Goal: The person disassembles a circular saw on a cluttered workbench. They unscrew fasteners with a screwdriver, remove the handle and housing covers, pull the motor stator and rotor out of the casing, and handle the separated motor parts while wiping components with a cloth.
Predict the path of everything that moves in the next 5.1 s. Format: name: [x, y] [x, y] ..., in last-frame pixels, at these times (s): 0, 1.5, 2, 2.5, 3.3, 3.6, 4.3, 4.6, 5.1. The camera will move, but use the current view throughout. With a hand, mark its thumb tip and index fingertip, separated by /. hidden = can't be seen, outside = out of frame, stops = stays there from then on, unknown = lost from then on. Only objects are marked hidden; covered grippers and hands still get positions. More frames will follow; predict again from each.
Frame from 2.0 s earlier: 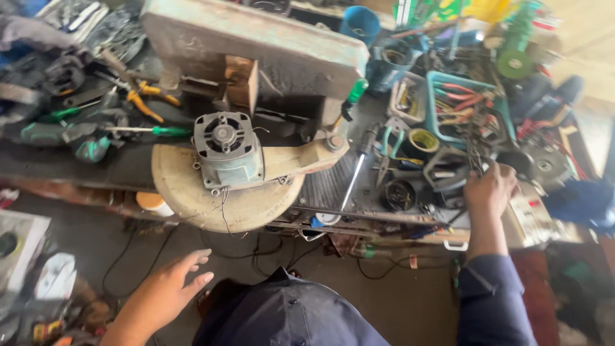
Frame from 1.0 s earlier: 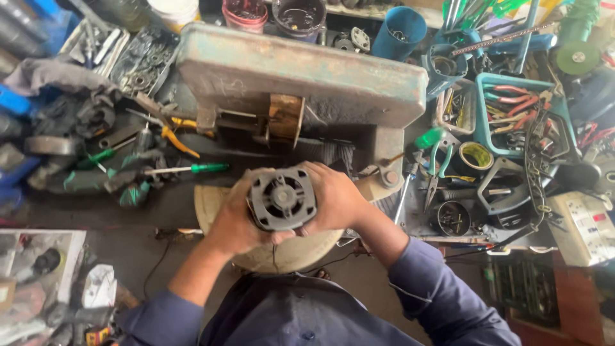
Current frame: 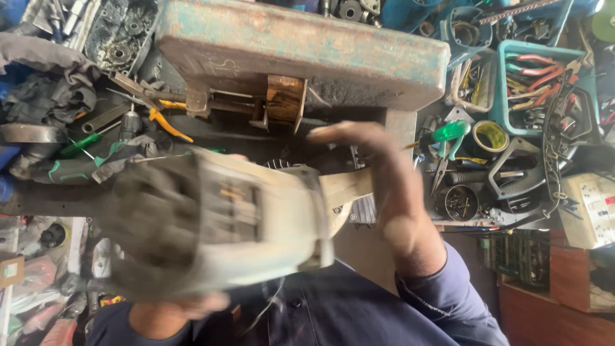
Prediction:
grey-green motor housing with copper stator: [216, 229] [165, 199] [165, 200] [167, 200] [169, 199] [172, 202] [177, 214] [178, 216] [174, 219]
left hand: [209, 274]/[184, 180] [109, 180]/[163, 165] [112, 182]/[167, 167] [115, 183]/[170, 169] [115, 182]/[172, 168] [119, 185]/[175, 172] [123, 196]/[182, 185] [123, 198]/[182, 188] [128, 199]/[182, 191]
right hand: [389, 255]/[346, 138] [305, 209]/[316, 186] [306, 206]/[313, 187] [307, 206]/[313, 188] [305, 207]/[312, 189] [299, 213]/[315, 194] [228, 263]/[227, 246] [227, 264]/[228, 244] [222, 272]/[225, 253]

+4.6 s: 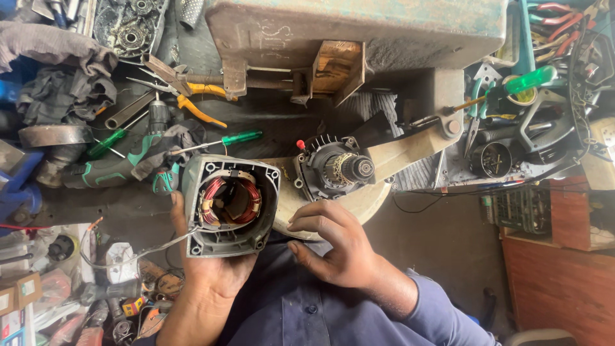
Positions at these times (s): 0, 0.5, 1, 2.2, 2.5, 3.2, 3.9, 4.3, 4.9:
grey-green motor housing with copper stator: [229, 206] [223, 210] [190, 197] [234, 196] [233, 196] [241, 258] [279, 279] [292, 273] [321, 266]
left hand: [171, 194]/[226, 177] [174, 195]/[224, 180] [139, 174]/[183, 155] [185, 174]/[237, 169] [183, 176]/[235, 173] [232, 269]/[231, 223] [224, 173]/[219, 156] [220, 169]/[218, 161] [207, 177]/[208, 175]
right hand: [293, 247]/[293, 226] [287, 256]/[288, 236] [284, 257]/[285, 237] [275, 242]/[275, 229] [274, 242]/[272, 229] [251, 287]/[255, 225] [289, 307]/[265, 272] [303, 247]/[284, 236] [323, 281]/[342, 224]

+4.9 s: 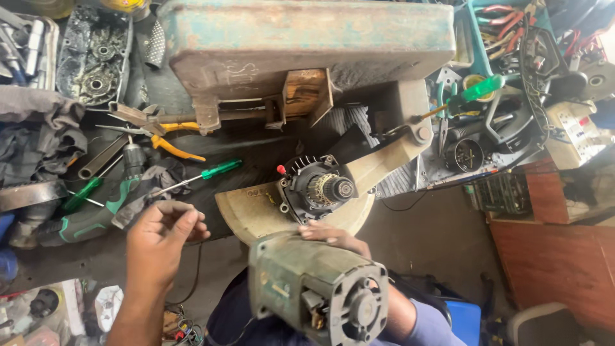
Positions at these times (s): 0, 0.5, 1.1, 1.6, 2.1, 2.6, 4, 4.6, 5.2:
grey-green motor housing with copper stator: [317, 286] [380, 271] [430, 234] [436, 216] [444, 202] [452, 187] [427, 186] [421, 192] [429, 191]
black plastic baffle ring: [315, 191] [315, 191] [315, 191] [315, 191] [315, 191] [315, 191] [316, 188] [367, 288] [416, 273]
small dark screw: hidden [294, 244] [250, 172] hidden hidden hidden hidden hidden hidden
left hand: [192, 212]/[193, 209] [287, 248]/[295, 240] [253, 178]/[250, 166] [283, 175]/[279, 165] [275, 170]/[269, 162] [287, 218]/[272, 180] [299, 202]/[278, 179] [318, 292]/[295, 241] [387, 261]/[374, 260]
right hand: [321, 301]/[332, 242] [387, 269]/[393, 237] [421, 266]/[425, 211] [426, 245]/[433, 210] [434, 227]/[442, 195] [459, 210]/[444, 179] [441, 215]/[418, 183] [455, 193]/[413, 187] [447, 164]/[411, 180]

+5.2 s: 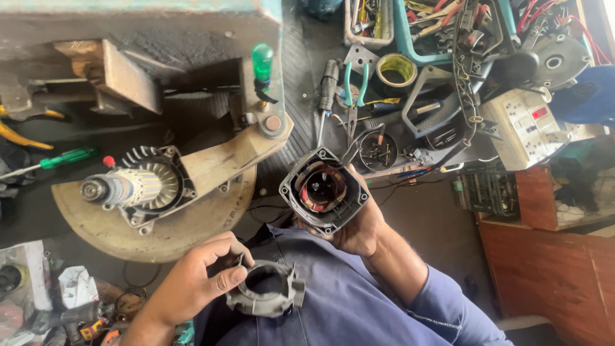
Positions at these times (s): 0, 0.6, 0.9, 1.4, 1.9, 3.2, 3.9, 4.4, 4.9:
grey-green motor housing with copper stator: [324, 192] [304, 189] [314, 196] [316, 196] [325, 197] [383, 217] [349, 212] [365, 221] [391, 249]
black plastic baffle ring: [266, 288] [243, 218] [198, 240] [217, 221] [276, 211] [305, 129] stops
small dark screw: hidden hidden hidden hidden hidden hidden hidden [304, 197] [335, 171]
left hand: [240, 271]/[244, 267] [204, 230]/[229, 220] [182, 242]/[209, 246] [210, 266]/[207, 252] [268, 241]/[270, 228] [309, 168]/[301, 153] [274, 191]/[279, 187] [297, 197]/[307, 188] [336, 177]/[335, 173]
right hand: [350, 161]/[303, 178] [316, 220]/[340, 176] [334, 203]/[339, 172] [335, 203]/[341, 176] [349, 208]/[339, 200] [403, 237]/[395, 226] [376, 227]/[364, 215] [388, 237]/[379, 227] [408, 268]/[402, 259]

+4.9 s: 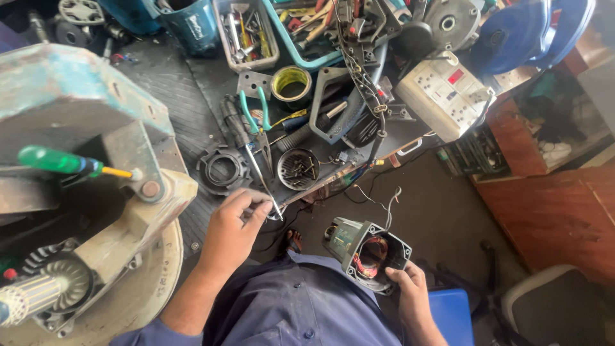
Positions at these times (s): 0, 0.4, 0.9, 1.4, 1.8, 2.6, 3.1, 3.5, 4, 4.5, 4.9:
grey-green motor housing with copper stator: [368, 253] [378, 262] [352, 268] [275, 288] outside outside outside outside outside outside outside
small dark screw: [266, 201] [283, 177] hidden hidden hidden hidden hidden hidden hidden hidden hidden
left hand: [268, 206]/[268, 202] [288, 183]/[290, 170] [287, 258]/[281, 229] [217, 332]/[234, 256] outside/[161, 317] outside outside outside outside outside outside
right hand: [388, 269]/[382, 260] [396, 276]/[392, 270] [377, 274]/[368, 266] [303, 282]/[302, 277] [240, 335]/[240, 324] outside outside outside outside outside outside

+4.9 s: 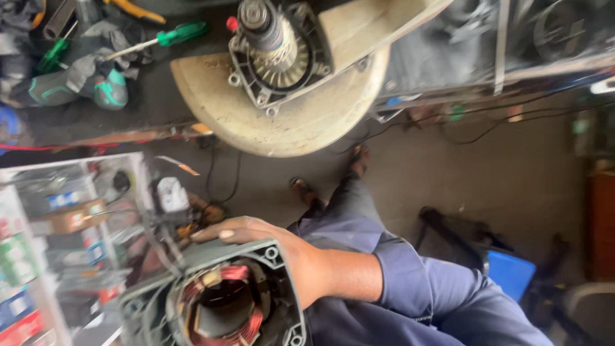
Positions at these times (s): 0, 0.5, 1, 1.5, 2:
grey-green motor housing with copper stator: [213, 298] [447, 217] [483, 232] [456, 252] [449, 254]
long screwdriver with dark handle: outside outside outside outside [522, 47]
left hand: [258, 266]/[225, 226] [353, 183]/[361, 150] [474, 67]/[482, 63] [483, 45]/[489, 40] [525, 93]/[516, 68]
right hand: [259, 329]/[234, 236] [444, 221]/[425, 185] [535, 201]/[505, 185] [498, 216]/[473, 200] [458, 217]/[443, 205]

